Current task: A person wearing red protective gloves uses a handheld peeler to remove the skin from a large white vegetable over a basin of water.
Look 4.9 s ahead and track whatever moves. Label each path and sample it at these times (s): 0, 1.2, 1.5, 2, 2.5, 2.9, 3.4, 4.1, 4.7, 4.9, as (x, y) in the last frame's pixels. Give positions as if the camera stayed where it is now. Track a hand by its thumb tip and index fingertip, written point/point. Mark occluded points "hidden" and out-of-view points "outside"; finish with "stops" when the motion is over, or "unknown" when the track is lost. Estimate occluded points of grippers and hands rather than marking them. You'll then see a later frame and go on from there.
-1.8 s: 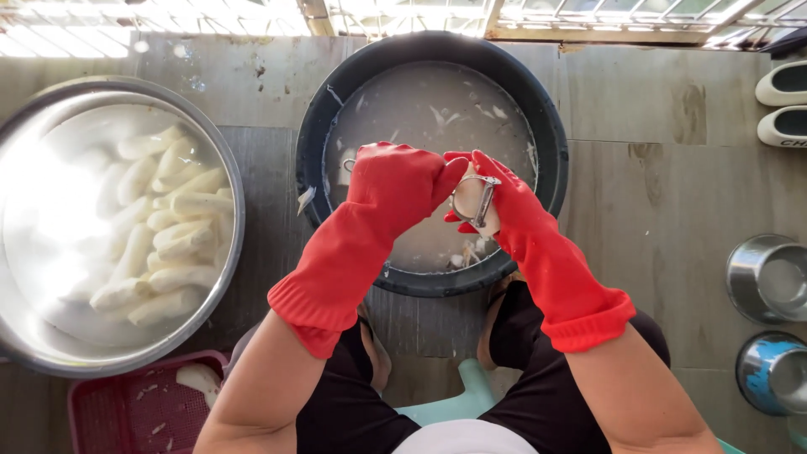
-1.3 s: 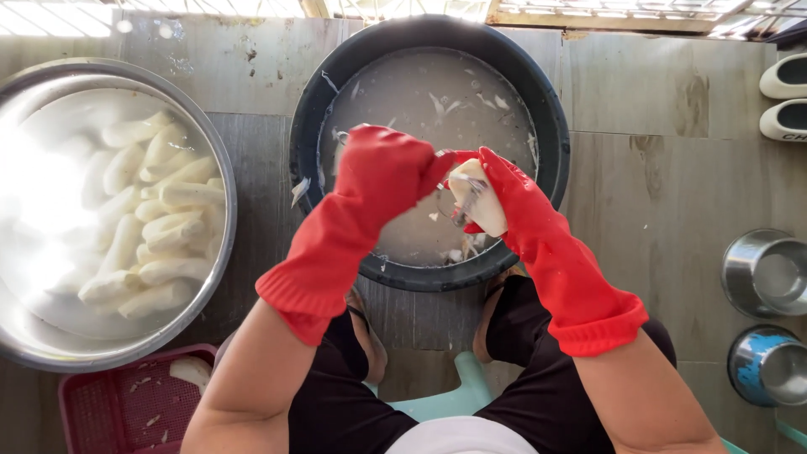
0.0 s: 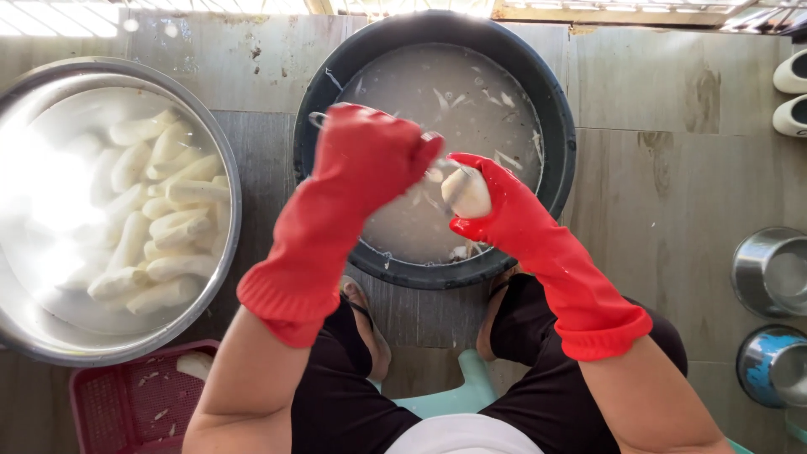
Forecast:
metal Y-shaped peeler: (438, 169) (409, 149) (459, 165) (478, 141) (463, 209) (486, 148) (459, 166) (462, 163) (453, 165) (471, 173)
short white root vegetable: (467, 192) (485, 178) (500, 162) (506, 160) (529, 148) (499, 160) (542, 140) (525, 141) (521, 143) (510, 158)
left hand: (427, 139)/(399, 163) (395, 125)/(385, 147) (447, 151)/(447, 162) (465, 159)/(463, 153) (457, 213)/(447, 220) (474, 162)/(472, 162) (457, 190)/(450, 188) (457, 179)/(450, 176) (450, 184)/(447, 182) (458, 183)/(461, 178)
right hand: (455, 237)/(454, 159) (461, 207)/(469, 148) (521, 122)/(493, 128) (544, 116)/(516, 105) (580, 112)/(549, 102) (541, 117)/(506, 109) (593, 111)/(551, 104) (565, 108)/(549, 95) (556, 105)/(540, 104) (545, 112)/(514, 111)

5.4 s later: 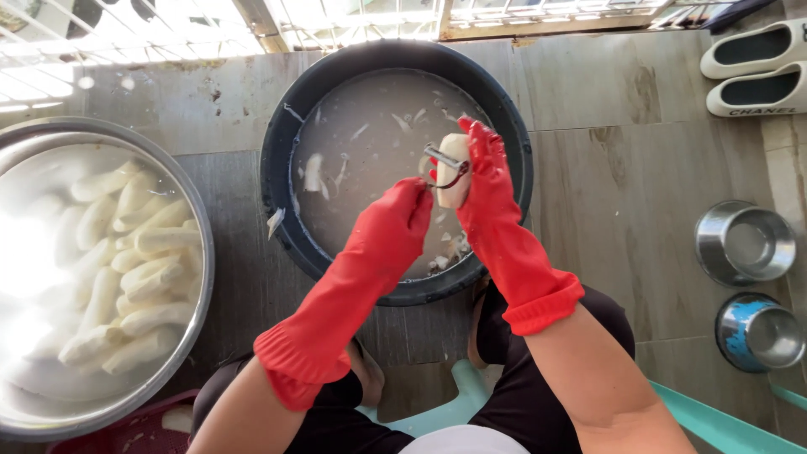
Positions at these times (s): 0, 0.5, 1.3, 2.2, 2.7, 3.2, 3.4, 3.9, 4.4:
metal Y-shaped peeler: (438, 182) (419, 207) (435, 170) (350, 224) (352, 202) (319, 191) (331, 201) (359, 218) (367, 214)
short white root vegetable: (453, 170) (486, 149) (448, 167) (414, 214) (387, 219) (361, 205) (369, 211) (386, 237) (387, 224)
left hand: (426, 196)/(425, 189) (418, 217)/(414, 222) (425, 184)/(422, 176) (346, 236)/(347, 244) (355, 222)/(351, 211) (337, 191)/(345, 186) (349, 200)/(353, 197) (369, 227)/(371, 227) (337, 210)/(345, 204)
right hand: (480, 128)/(463, 121) (524, 109)/(496, 102) (463, 124)/(459, 130) (406, 231)/(407, 195) (377, 210)/(386, 204) (381, 182)/(379, 198) (385, 190)/(380, 197) (376, 216)/(383, 224) (380, 240)/(370, 210)

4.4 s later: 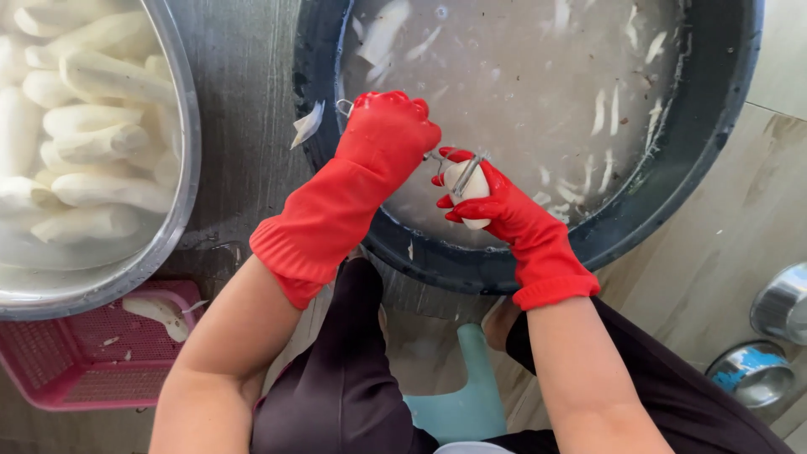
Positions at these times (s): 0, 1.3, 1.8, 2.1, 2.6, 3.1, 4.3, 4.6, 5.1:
metal Y-shaped peeler: (441, 163) (424, 115) (414, 154) (352, 161) (66, 302) (161, 300) (552, 408) (566, 299) (452, 237)
short white root vegetable: (469, 193) (472, 161) (453, 182) (411, 174) hidden hidden hidden hidden hidden
long curved white root vegetable: (160, 314) (160, 314) (160, 314) (160, 314) (160, 314) (160, 314) (610, 329) (613, 263) (484, 173)
left hand: (399, 139)/(415, 136) (435, 144)/(434, 129) (453, 178)/(447, 142) (395, 172)/(383, 134) (65, 278)/(58, 268) (195, 300)/(183, 307) outside/(596, 388) (621, 311)/(602, 295) (498, 225)/(496, 178)
right hand: (454, 219)/(447, 155) (437, 179)/(467, 129) (426, 201)/(470, 151) (470, 182)/(473, 166) (467, 254)/(489, 212) (502, 281)/(525, 245) (628, 343)/(598, 284) (689, 304)/(626, 250) (465, 176)/(478, 171)

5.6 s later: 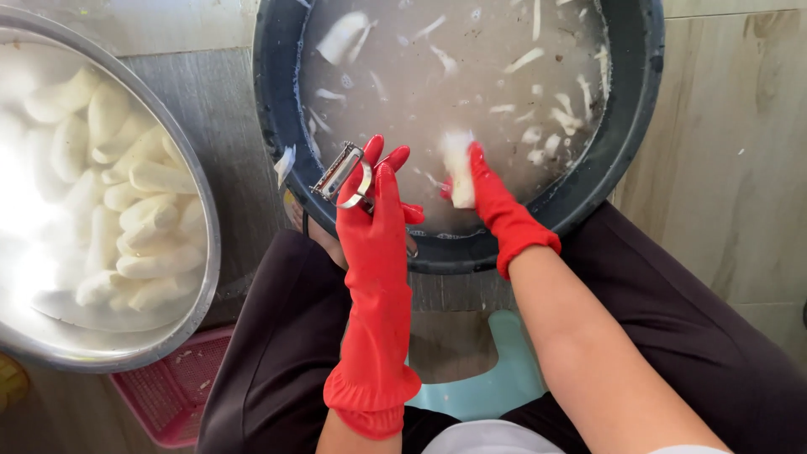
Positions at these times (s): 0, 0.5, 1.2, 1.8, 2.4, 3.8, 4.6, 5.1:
metal Y-shaped peeler: (357, 189) (369, 178) (543, 167) (552, 236) (527, 248) (566, 238) (549, 207) (535, 212)
long curved white root vegetable: (459, 170) (462, 182) (602, 38) (731, 192) (640, 157) (750, 179) (770, 121) (730, 110)
left hand: (385, 179)/(376, 146) (400, 176)/(373, 145) (529, 234)/(523, 125) (544, 280)/(526, 237) (538, 290)/(528, 246) (555, 275)/(549, 226) (520, 253)/(537, 193) (489, 248)/(517, 172)
right hand: (462, 153)/(457, 163) (444, 176)/(460, 177) (708, 17)/outside outside/(609, 98) outside/(560, 45) outside/(650, 48) outside outside

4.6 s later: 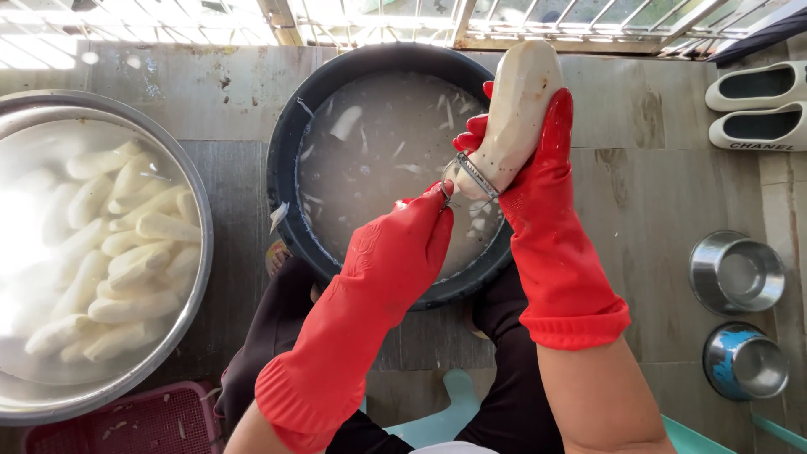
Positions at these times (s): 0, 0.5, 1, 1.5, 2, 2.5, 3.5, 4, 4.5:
long curved white root vegetable: (513, 120) (508, 124) (504, 124) (500, 128) (512, 128) (498, 129) (508, 129) (497, 132) (500, 127)
left hand: (438, 215)/(448, 189) (419, 207)/(432, 164) (408, 211)/(426, 172) (428, 210)/(430, 178) (423, 221)/(437, 169) (423, 219)/(433, 176) (427, 211)/(431, 176) (420, 216)/(432, 180) (424, 213)/(429, 166)
right hand: (567, 100)/(487, 90) (555, 120)/(500, 95) (510, 127)/(476, 132) (525, 136)/(485, 109) (470, 196)/(497, 201) (482, 185)/(477, 202) (540, 119)/(486, 102) (547, 114)/(466, 110) (535, 117)/(471, 108)

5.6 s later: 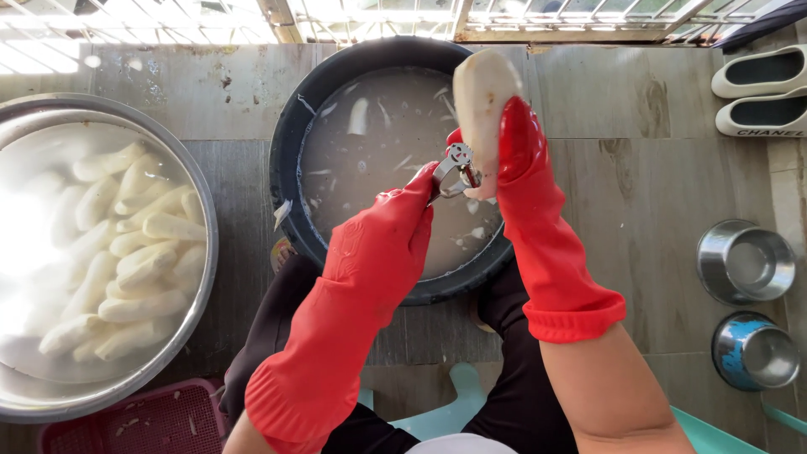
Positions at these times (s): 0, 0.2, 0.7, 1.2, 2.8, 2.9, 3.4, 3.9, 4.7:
metal Y-shaped peeler: (443, 185) (446, 187) (418, 170) (449, 187) (452, 188) (453, 181) (440, 180) (446, 178) (436, 180)
long curved white root vegetable: (484, 122) (489, 122) (497, 114) (512, 116) (497, 116) (498, 113) (507, 116) (497, 106) (508, 113)
left hand: (422, 212)/(435, 170) (434, 205)/(435, 176) (423, 193)/(427, 159) (432, 216)/(438, 164) (432, 215)/(437, 169) (430, 214)/(436, 166) (430, 210)/(433, 167) (419, 214)/(425, 161) (425, 209)/(429, 168)
right hand: (469, 181)/(496, 191) (452, 190)/(477, 174) (518, 105)/(471, 96) (551, 100)/(494, 79) (463, 171)/(459, 148) (453, 167)/(450, 147) (480, 173)/(489, 170) (518, 138)/(500, 155) (526, 112)/(478, 113)

